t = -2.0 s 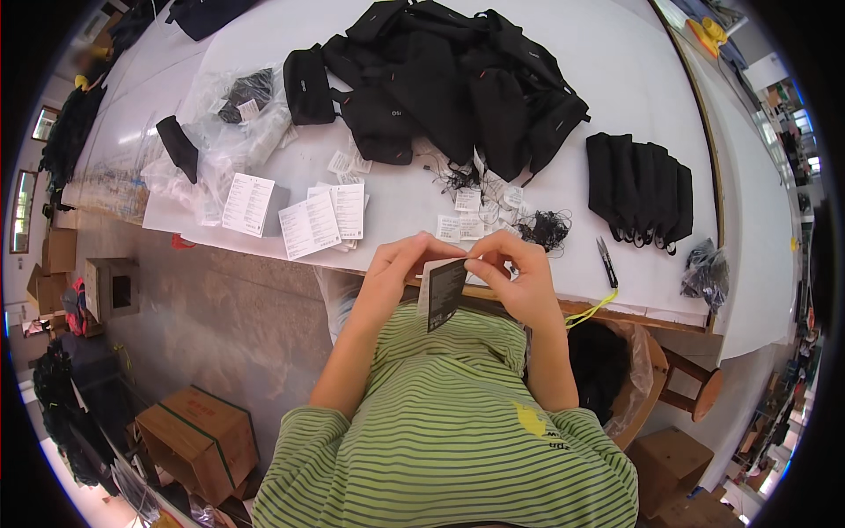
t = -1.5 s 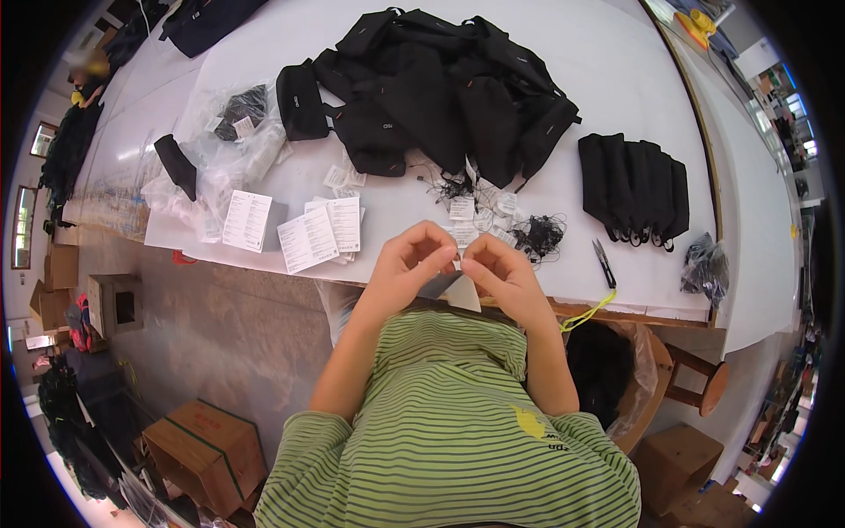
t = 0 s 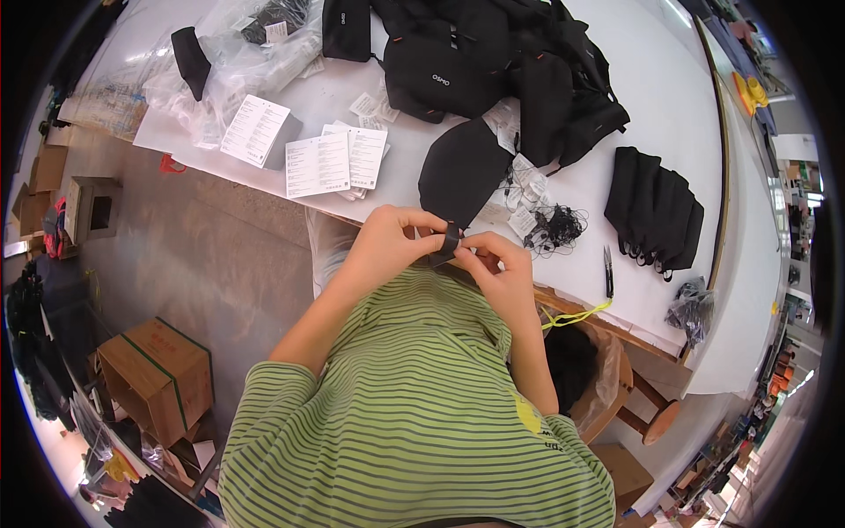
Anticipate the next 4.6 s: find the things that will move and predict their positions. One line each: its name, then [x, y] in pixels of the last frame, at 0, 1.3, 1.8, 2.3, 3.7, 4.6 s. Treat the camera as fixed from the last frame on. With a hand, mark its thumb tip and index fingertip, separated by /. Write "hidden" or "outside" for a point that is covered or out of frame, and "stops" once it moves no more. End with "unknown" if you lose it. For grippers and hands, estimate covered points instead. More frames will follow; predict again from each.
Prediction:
black and white hang tag: [442, 257] [473, 251] [471, 249] [473, 253] [478, 246] [478, 230]
left hand: [437, 243]/[441, 235] [464, 255]/[459, 253] stops
right hand: [458, 254]/[461, 249] [490, 235]/[487, 225] [483, 232]/[480, 224] [482, 233]/[487, 219] [489, 229]/[500, 223] [480, 236]/[489, 215]

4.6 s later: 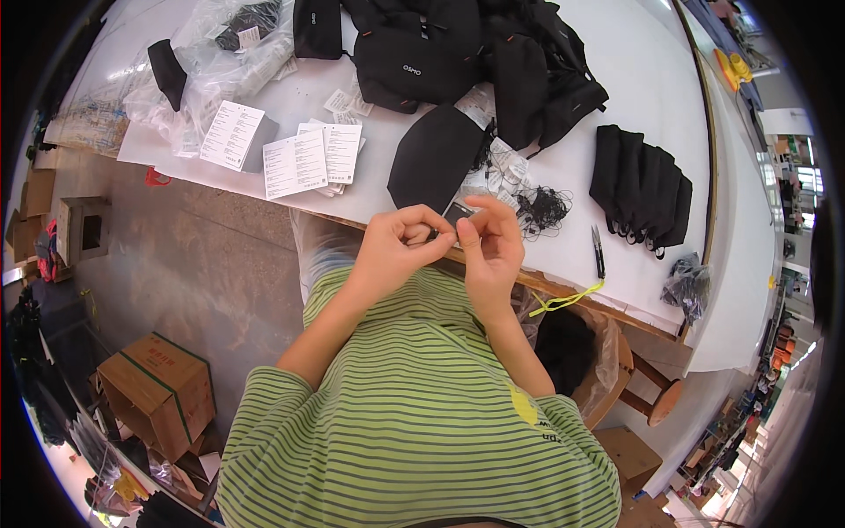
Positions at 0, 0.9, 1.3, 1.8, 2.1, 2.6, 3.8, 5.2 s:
black zippered pouch: [434, 158] [455, 168] [433, 166] [440, 150] [445, 151] [452, 172] [435, 198] [433, 188]
black and white hang tag: [458, 215] [522, 241] [521, 218] [529, 213] [536, 215] [485, 221] [586, 263] [488, 244]
left hand: [448, 237]/[446, 236] [442, 195]/[471, 194] [410, 180]/[422, 167] [417, 162]/[422, 149] [426, 160]/[428, 149] [428, 197]/[427, 182] [426, 226]/[438, 207] [425, 223]/[434, 211]
right hand: [460, 221]/[468, 200] [553, 231]/[566, 205] [566, 229]/[579, 200] [565, 230]/[578, 205] [561, 227]/[570, 202] [487, 234]/[504, 200] [586, 275]/[579, 256] [502, 250]/[497, 227]

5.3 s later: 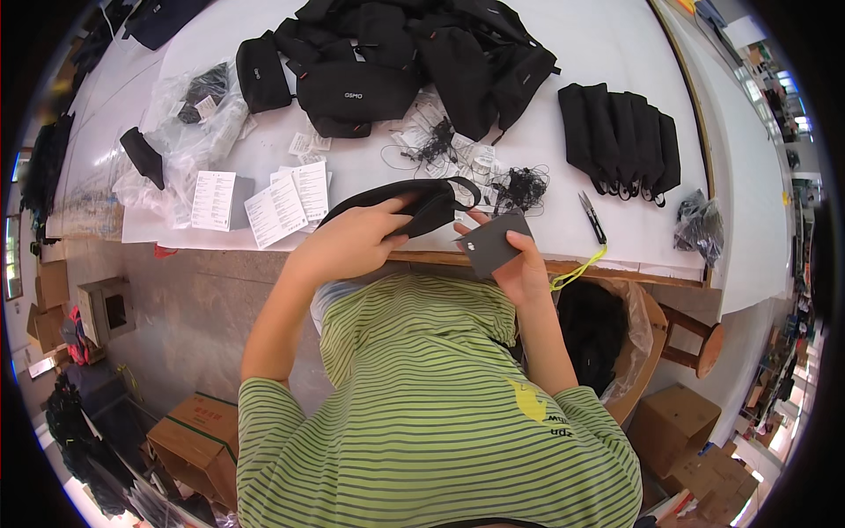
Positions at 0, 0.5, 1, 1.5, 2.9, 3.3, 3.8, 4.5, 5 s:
black zippered pouch: [403, 206] [412, 213] [418, 224] [437, 226] [417, 213] [414, 212] [427, 214] [438, 217] [364, 187]
black and white hang tag: [496, 242] [573, 269] [581, 206] [581, 199] hidden hidden hidden hidden hidden
small white desiccant packet: hidden hidden hidden hidden hidden [408, 139] [424, 212] hidden hidden
left hand: [402, 239]/[409, 226] [416, 238]/[426, 228] [408, 255]/[396, 242] [428, 258]/[418, 241] [425, 143]/[414, 140] [410, 140]/[397, 131] [414, 216]/[414, 201] [410, 211]/[405, 199] [372, 202]/[362, 176]
right hand: [509, 232]/[489, 218] [573, 268]/[572, 225] [583, 211]/[587, 209] [580, 198]/[570, 205] [458, 237]/[461, 225] [455, 234]/[459, 223] [454, 234]/[458, 223] [473, 222]/[480, 207] [434, 218]/[436, 214]

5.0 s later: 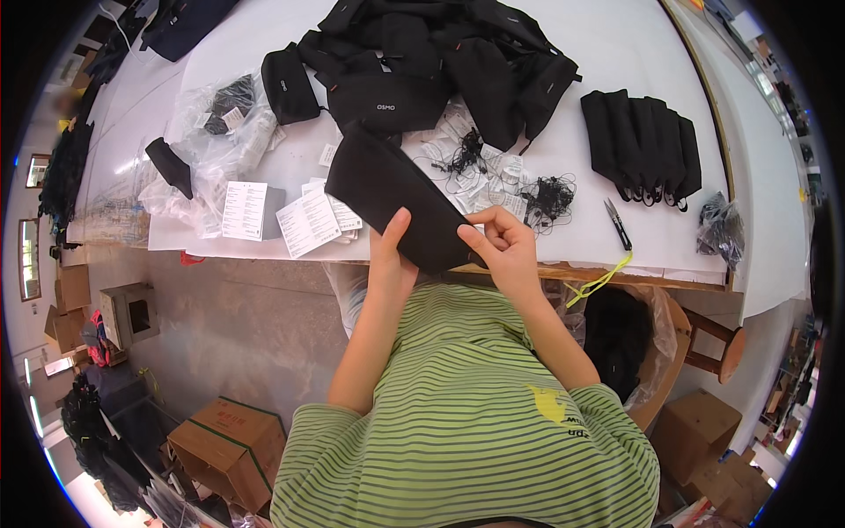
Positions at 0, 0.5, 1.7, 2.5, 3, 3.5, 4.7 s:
black zippered pouch: [396, 198] [442, 230] [441, 211] [459, 230] [423, 198] [416, 195] [459, 229]
left hand: [404, 213]/[393, 188] [428, 234]/[448, 223] [433, 197]/[446, 195] [450, 215]/[459, 204] [416, 182]/[436, 187] [402, 177]/[420, 180] [423, 226]/[407, 215]
right hand: [465, 229]/[467, 224] [476, 167]/[461, 145] [472, 229]/[477, 224] [495, 202]/[501, 198] [452, 254]/[457, 246] [454, 265]/[458, 256] [511, 233]/[511, 214]

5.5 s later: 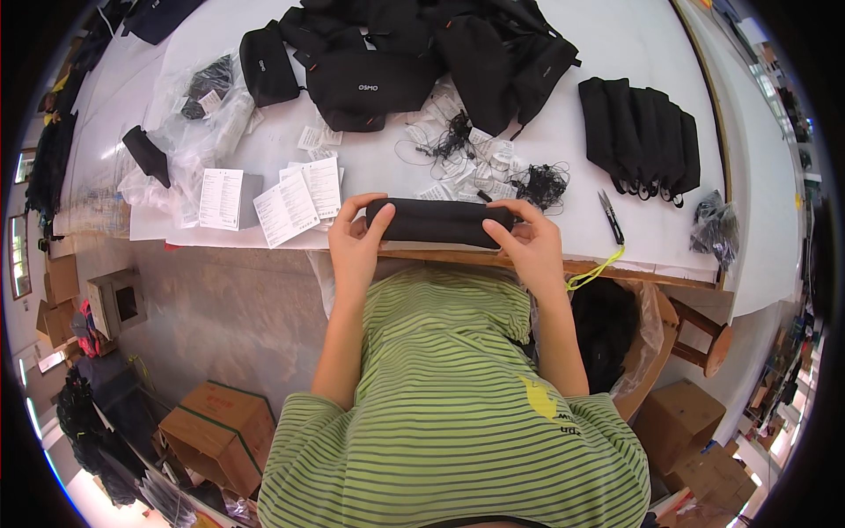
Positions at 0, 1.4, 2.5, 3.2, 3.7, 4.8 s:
black zippered pouch: [440, 222] [693, 154] stops
black and white hang tag: [287, 210] [287, 210] [287, 210] [285, 209] [299, 215] [404, 240]
thin black tag string: hidden hidden [526, 128] [582, 172] hidden [487, 244]
left hand: [392, 207]/[383, 198] [368, 214]/[357, 209] [291, 220]/[283, 213] [303, 210]/[253, 208] [285, 215]/[269, 214] [426, 230]/[414, 212]
right hand: [488, 224]/[494, 208] [707, 188]/[710, 187] [551, 143]/[557, 142] [616, 127]/[607, 129] [625, 121]/[619, 118] [474, 208]/[474, 207]

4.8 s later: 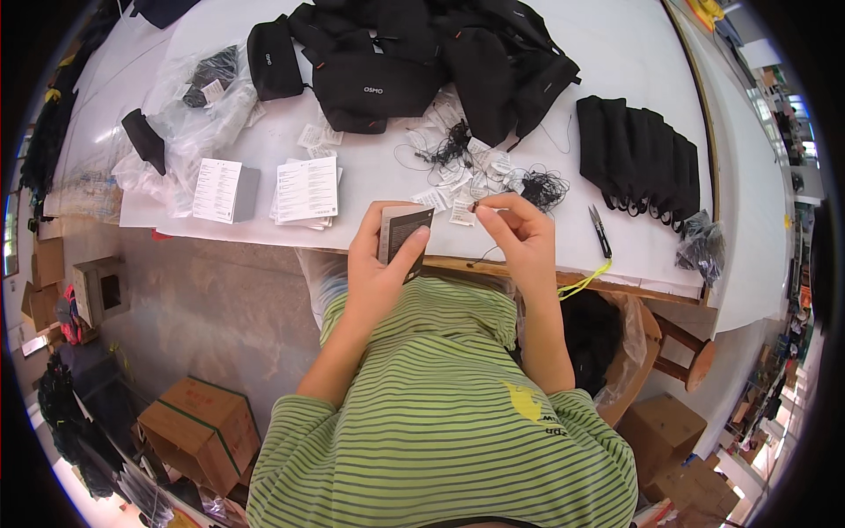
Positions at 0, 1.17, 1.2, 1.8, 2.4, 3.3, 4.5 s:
black and white hang tag: [404, 240] [402, 237] [402, 237] [390, 227] [396, 230] [396, 237] [430, 232]
thin black tag string: [486, 249] [445, 230] [445, 230] [455, 221] [455, 229] [459, 228] [469, 225]
left hand: [428, 231]/[417, 213] [429, 231]/[424, 223] [428, 231]/[423, 223] [408, 221]/[403, 213] [403, 218]/[395, 227] [413, 221]/[407, 234] [448, 232]/[447, 220]
right hand: [476, 214]/[475, 213] [462, 234]/[460, 231] [464, 235]/[462, 231] [505, 223]/[500, 228] [498, 233]/[501, 231] [503, 229]/[506, 227] [474, 239]/[469, 213]

